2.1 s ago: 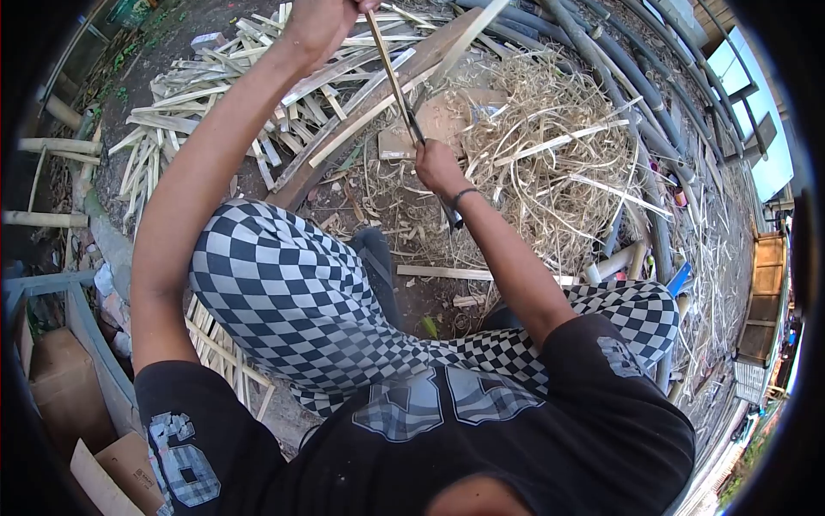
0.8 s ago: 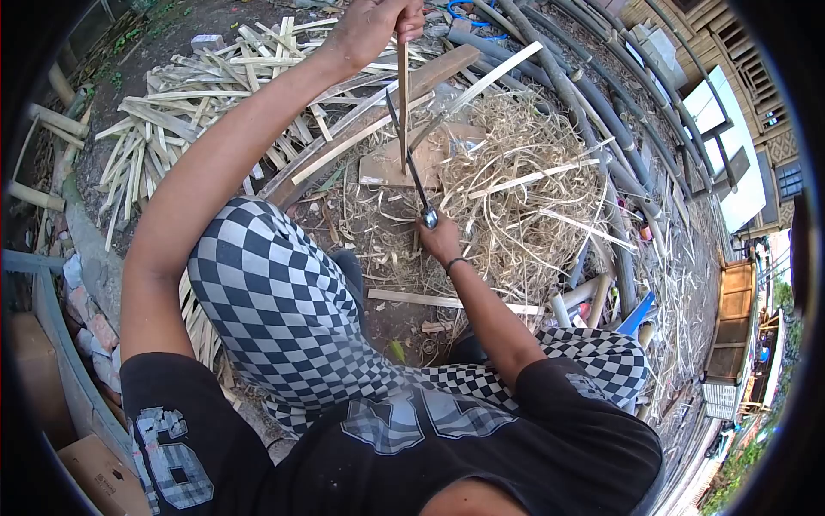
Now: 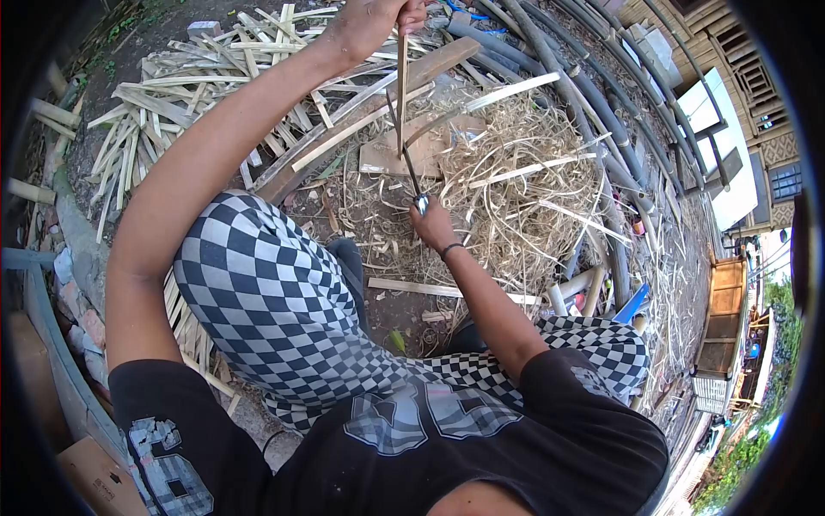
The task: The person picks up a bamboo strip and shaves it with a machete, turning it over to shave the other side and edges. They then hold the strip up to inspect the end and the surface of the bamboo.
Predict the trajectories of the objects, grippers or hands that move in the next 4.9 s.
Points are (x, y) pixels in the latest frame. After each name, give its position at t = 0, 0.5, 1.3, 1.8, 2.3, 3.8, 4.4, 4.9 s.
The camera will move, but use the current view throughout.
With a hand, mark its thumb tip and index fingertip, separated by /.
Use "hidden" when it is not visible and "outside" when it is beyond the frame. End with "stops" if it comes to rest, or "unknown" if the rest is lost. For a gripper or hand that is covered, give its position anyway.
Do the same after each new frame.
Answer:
bamboo strip: (401, 80) (399, 85) (405, 71) (404, 70) (450, 100) (460, 108) (459, 101) (480, 96)
machete with dark blade: (409, 161) (409, 130) (411, 177) (456, 111) (542, 30) outside (502, 11) (505, 12)
left hand: outside outside outside outside (460, 50)/(454, 37) (478, 63)/(476, 58) (464, 53)/(474, 27) (488, 27)/(483, 12)
right hand: (412, 201)/(425, 202) (405, 159)/(415, 169) (411, 219)/(417, 221) (452, 128)/(451, 143) (525, 66)/(510, 57) (522, 82)/(515, 50) (504, 82)/(494, 62) (509, 79)/(510, 45)

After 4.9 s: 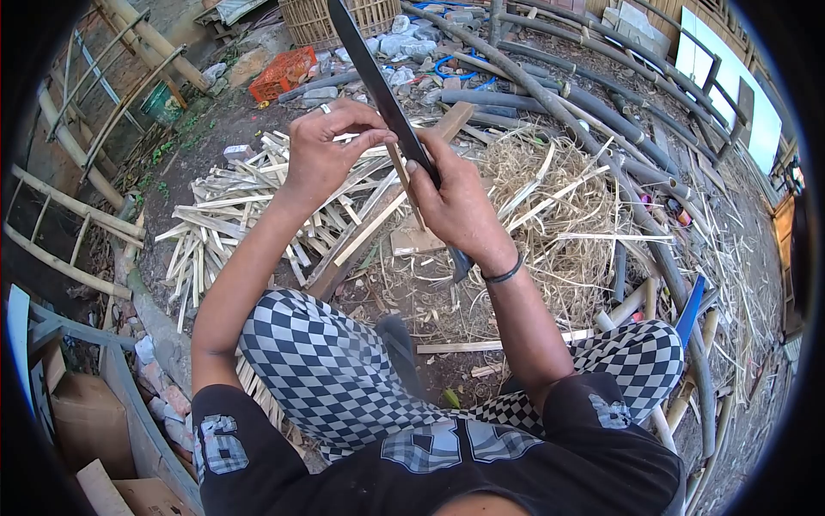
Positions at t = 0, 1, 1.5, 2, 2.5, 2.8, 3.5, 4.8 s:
bamboo strip: (406, 184) (381, 181) (385, 181) (378, 181) (377, 178) (391, 178) (401, 174) (387, 178)
machete with dark blade: (393, 114) (392, 156) (400, 158) (400, 176) (403, 184) (387, 178) (414, 181) (424, 216)
left hand: (389, 131)/(382, 121) (375, 129)/(364, 128) (375, 129)/(365, 123) (367, 129)/(358, 124) (352, 117)/(347, 120) (341, 136)/(346, 131) (342, 122)/(344, 122) (320, 123)/(323, 121)
right hand: (417, 163)/(411, 135) (401, 176)/(404, 166) (405, 177)/(407, 167) (407, 206)/(412, 204) (412, 221)/(416, 214) (406, 224)/(409, 216) (421, 223)/(422, 209) (436, 247)/(435, 237)

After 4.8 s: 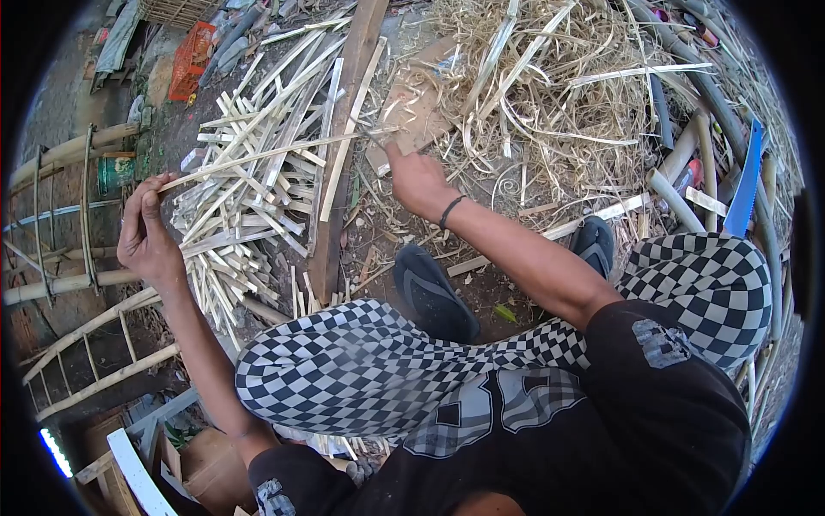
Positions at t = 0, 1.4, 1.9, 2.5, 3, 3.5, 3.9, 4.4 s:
bamboo strip: (273, 152) (246, 146) (261, 157) (271, 154) (279, 143) (278, 144) (268, 150) (269, 153)
machete with dark blade: (371, 137) (353, 107) (180, 140) (184, 131) (232, 126) (212, 130) (224, 143) (330, 134)
left hand: (149, 186)/(155, 174) (159, 166)/(145, 150) (156, 167)/(148, 157) (157, 162)/(152, 162) (153, 166)/(148, 163) (156, 169)/(150, 164) (154, 180)/(150, 177) (156, 185)/(152, 182)
right hand: (404, 168)/(399, 154) (379, 146)/(381, 132) (245, 199)/(241, 166) (270, 198)/(257, 158) (297, 185)/(283, 152) (293, 179)/(274, 148) (306, 178)/(285, 158) (365, 162)/(358, 144)

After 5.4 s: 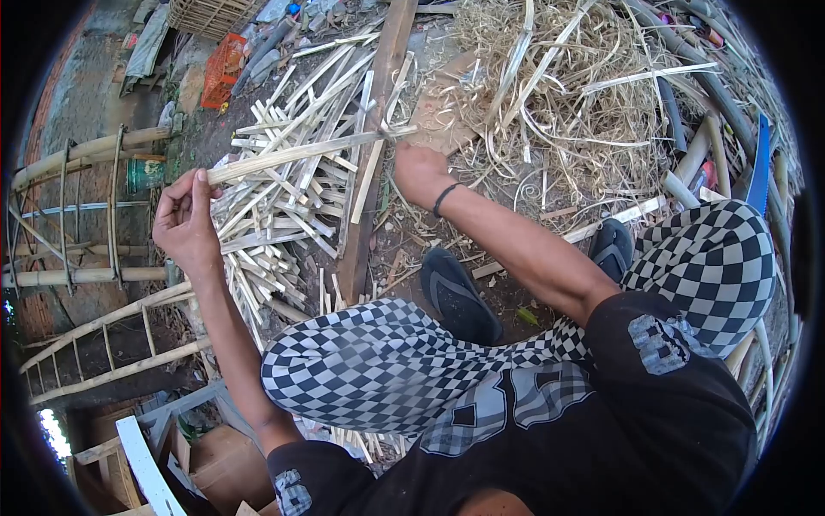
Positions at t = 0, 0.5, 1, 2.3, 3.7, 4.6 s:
bamboo strip: (312, 150) (308, 146) (303, 146) (316, 145) (261, 165) (258, 142)
machete with dark blade: (391, 139) (376, 132) (429, 147) (432, 144) (413, 112) (211, 84)
left hand: (200, 171)/(196, 170) (192, 164)/(188, 163) (191, 167)/(185, 162) (213, 171)/(212, 163) (183, 146)/(182, 133) (190, 130)/(186, 120)
right hand: (412, 161)/(407, 143) (416, 160)/(413, 150) (444, 181)/(448, 167) (441, 168)/(441, 156) (408, 137)/(419, 135) (261, 141)/(274, 132)

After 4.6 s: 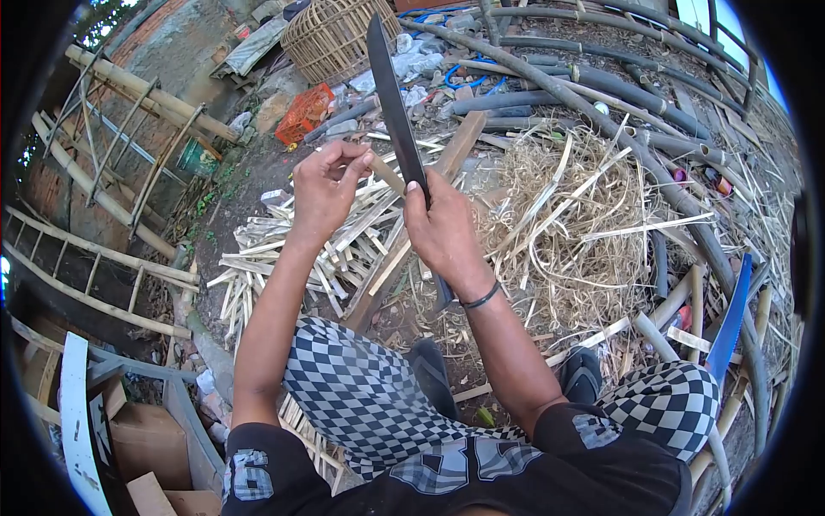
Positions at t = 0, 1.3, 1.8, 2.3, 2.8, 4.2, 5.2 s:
bamboo strip: (396, 184) (417, 173) (417, 175) (411, 173) (409, 181) (405, 187) (401, 200)
machete with dark blade: (405, 144) (421, 122) (418, 119) (410, 127) (411, 147) (403, 163) (424, 197)
left hand: (366, 155)/(365, 148) (407, 156)/(409, 145) (402, 160)/(406, 149) (398, 155)/(400, 146) (389, 155)/(388, 150) (358, 150)/(358, 144) (343, 158)/(345, 153)
right hand: (416, 182)/(416, 183) (432, 167)/(436, 166) (431, 171)/(437, 169) (425, 176)/(430, 173) (425, 183)/(431, 181) (411, 206)/(417, 202) (432, 237)/(433, 228)

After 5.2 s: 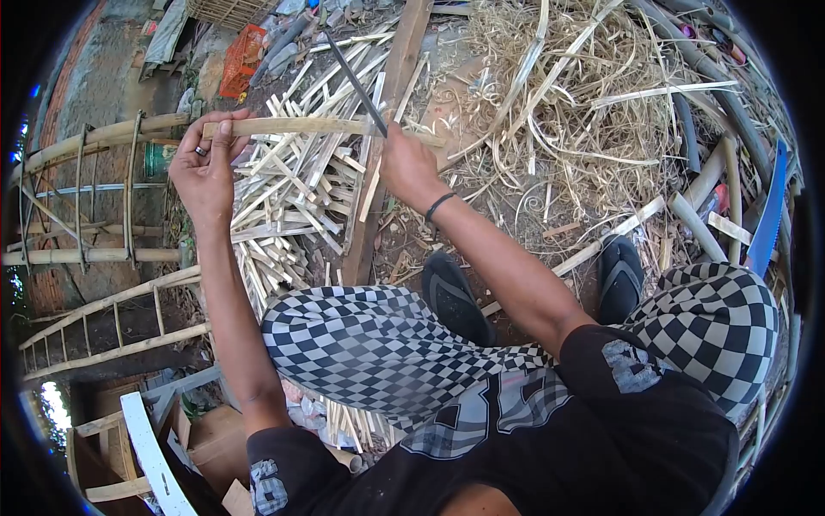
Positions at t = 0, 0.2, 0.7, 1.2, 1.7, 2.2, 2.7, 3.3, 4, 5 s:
bamboo strip: (325, 125) (324, 124) (334, 129) (331, 125) (327, 127) (293, 120) (272, 109) (281, 111) (282, 115) (297, 136)
machete with dark blade: (367, 103) (320, 101) (361, 112) (416, 132) (452, 165) (340, 87) (230, 55) (224, 48) (253, 61) (328, 113)
left hand: (226, 117)/(230, 107) (231, 112)/(234, 103) (229, 117)/(231, 109) (230, 107)/(231, 99) (234, 114)/(223, 100) (231, 104)/(224, 83) (243, 102)/(236, 86) (248, 102)/(245, 88) (246, 101)/(241, 87) (216, 127)/(213, 114)
right hand: (394, 148)/(393, 135) (359, 148)/(356, 132) (401, 158)/(398, 143) (436, 166)/(436, 157) (460, 188)/(464, 180) (359, 115)/(360, 131) (277, 101)/(300, 104) (280, 100)/(305, 98) (289, 102)/(308, 94) (348, 139)/(356, 136)

